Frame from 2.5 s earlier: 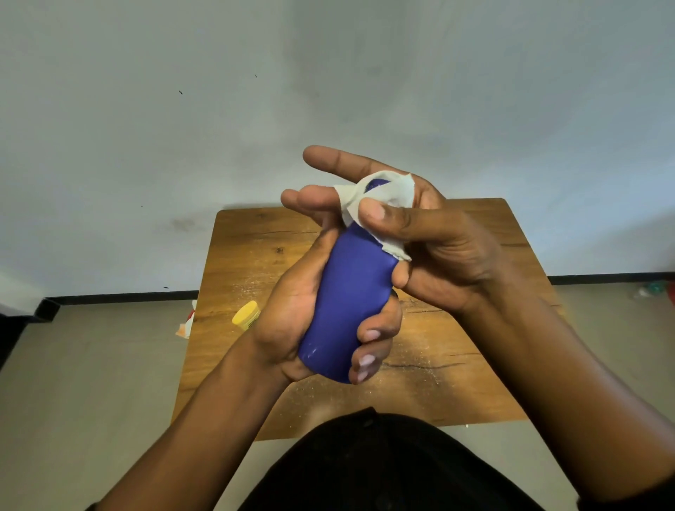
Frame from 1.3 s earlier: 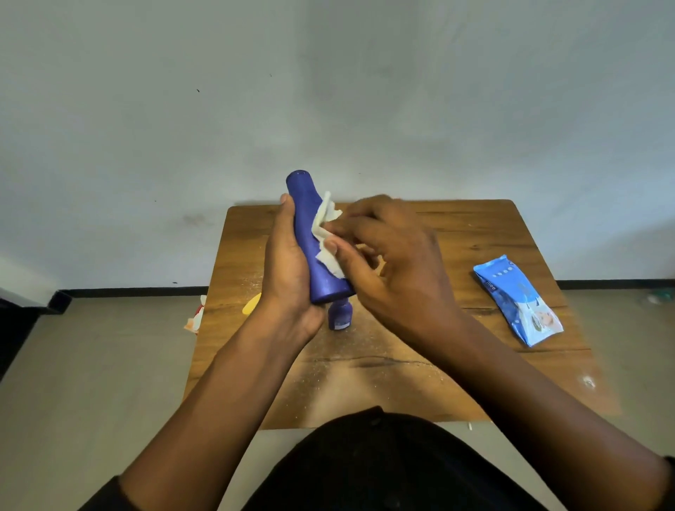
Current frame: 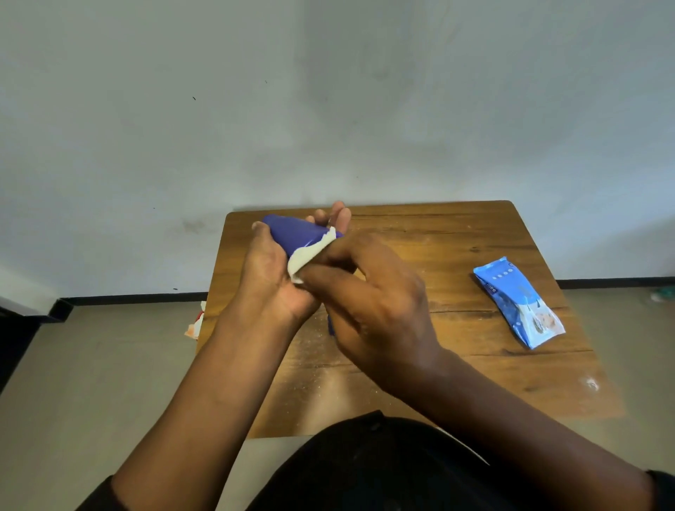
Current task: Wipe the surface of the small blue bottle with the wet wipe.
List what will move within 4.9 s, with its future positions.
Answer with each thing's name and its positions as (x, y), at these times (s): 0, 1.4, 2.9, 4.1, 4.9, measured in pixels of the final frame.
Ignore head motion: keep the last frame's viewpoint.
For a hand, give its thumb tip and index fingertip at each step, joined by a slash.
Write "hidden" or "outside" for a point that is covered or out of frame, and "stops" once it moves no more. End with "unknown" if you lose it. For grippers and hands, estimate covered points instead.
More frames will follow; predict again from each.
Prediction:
plain blue bottle: (295, 234) (346, 239) (339, 245) (352, 252) (312, 246)
white wet wipe: (309, 254) (372, 173) (380, 214) (380, 215) (324, 228)
left hand: (268, 208)/(327, 211) (310, 196)/(367, 225) (334, 238)/(344, 247) (358, 242)/(364, 251) (284, 209)/(330, 222)
right hand: (330, 267)/(315, 258) (382, 186)/(378, 173) (391, 223)/(387, 209) (402, 228)/(382, 206) (343, 276)/(323, 230)

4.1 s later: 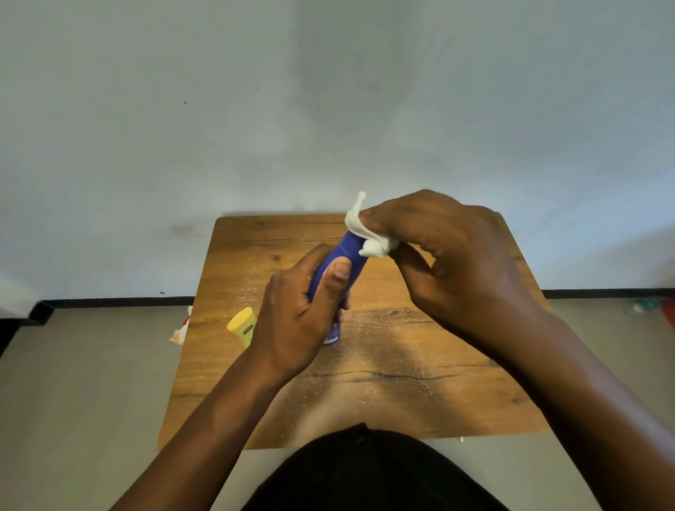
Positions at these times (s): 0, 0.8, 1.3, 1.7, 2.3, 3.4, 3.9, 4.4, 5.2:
plain blue bottle: (337, 266) (298, 258) (324, 274) (320, 262) (299, 288) (325, 271) (313, 256) (310, 253) (382, 251)
white wet wipe: (366, 230) (310, 241) (328, 242) (327, 253) (329, 331) (328, 261) (367, 240) (358, 253) (429, 292)
left hand: (343, 257)/(350, 264) (269, 221)/(317, 234) (306, 228)/(347, 240) (304, 242)/(337, 236) (271, 249)/(317, 253) (303, 233)/(347, 234) (283, 234)/(315, 229) (281, 238)/(317, 232) (384, 224)/(383, 222)
right hand: (388, 243)/(369, 221) (329, 290)/(309, 242) (349, 251)/(332, 243) (347, 265)/(336, 248) (350, 342)/(335, 331) (345, 271)/(331, 264) (381, 250)/(382, 228) (370, 263)/(368, 249) (433, 292)/(432, 281)

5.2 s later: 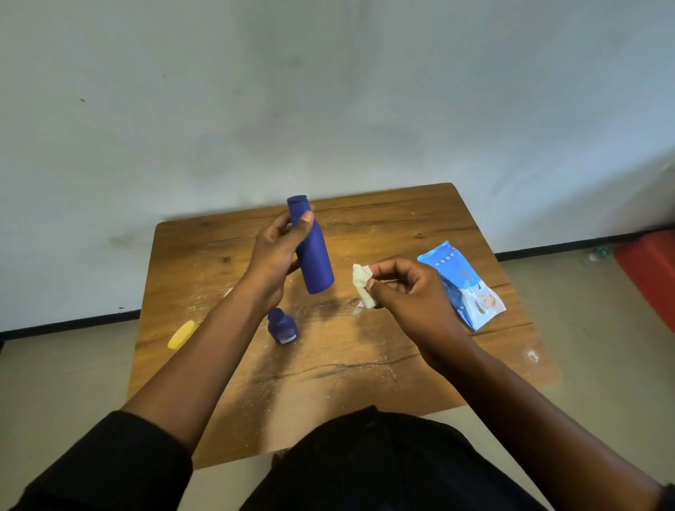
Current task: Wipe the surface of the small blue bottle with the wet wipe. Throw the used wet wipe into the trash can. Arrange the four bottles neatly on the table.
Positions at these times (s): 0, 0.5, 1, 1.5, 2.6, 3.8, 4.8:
plain blue bottle: (311, 247) (316, 272) (316, 285) stops
white wet wipe: (364, 284) (372, 279) (367, 276) (361, 274) (42, 353) hidden hidden
yellow bottle: (182, 335) (182, 335) (182, 335) (182, 335) (182, 335) (179, 332) (235, 318)
left hand: (312, 216)/(314, 213) (318, 277)/(319, 260) (315, 289)/(315, 272) (311, 288)/(306, 256) (32, 355)/(25, 348) (159, 326)/(161, 308) (230, 315)/(230, 302)
right hand: (368, 283)/(366, 273) (382, 273)/(378, 264) (376, 269)/(372, 265) (368, 268)/(364, 261) (54, 333)/(44, 332) (184, 320)/(180, 311) (289, 315)/(281, 299)

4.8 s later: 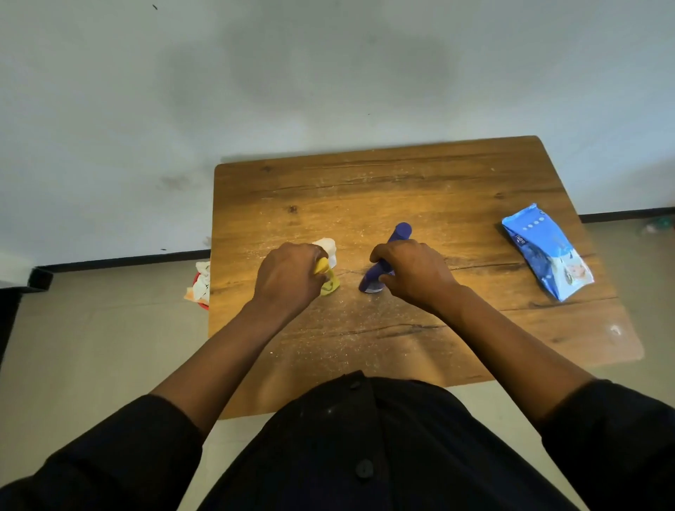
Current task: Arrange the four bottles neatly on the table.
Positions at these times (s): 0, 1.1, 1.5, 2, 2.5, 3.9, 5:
plain blue bottle: (399, 236) (399, 236) (399, 236) (403, 248) (408, 243) (411, 233) (411, 221)
blue bottle with label: (374, 277) (434, 235) (437, 235) (446, 232) (450, 230) (459, 228) (452, 228)
yellow bottle: (326, 275) (376, 242) (384, 233) hidden hidden hidden (359, 243)
left hand: (327, 273)/(324, 258) (371, 240)/(374, 227) (395, 242)/(385, 207) (423, 228)/(412, 212) (409, 230)/(412, 216) (408, 224)/(419, 207) (330, 260)/(319, 233)
right hand: (386, 277)/(375, 259) (450, 226)/(436, 210) (454, 230)/(441, 209) (465, 228)/(455, 213) (467, 227)/(455, 209) (471, 229)/(463, 198) (372, 241)/(366, 230)

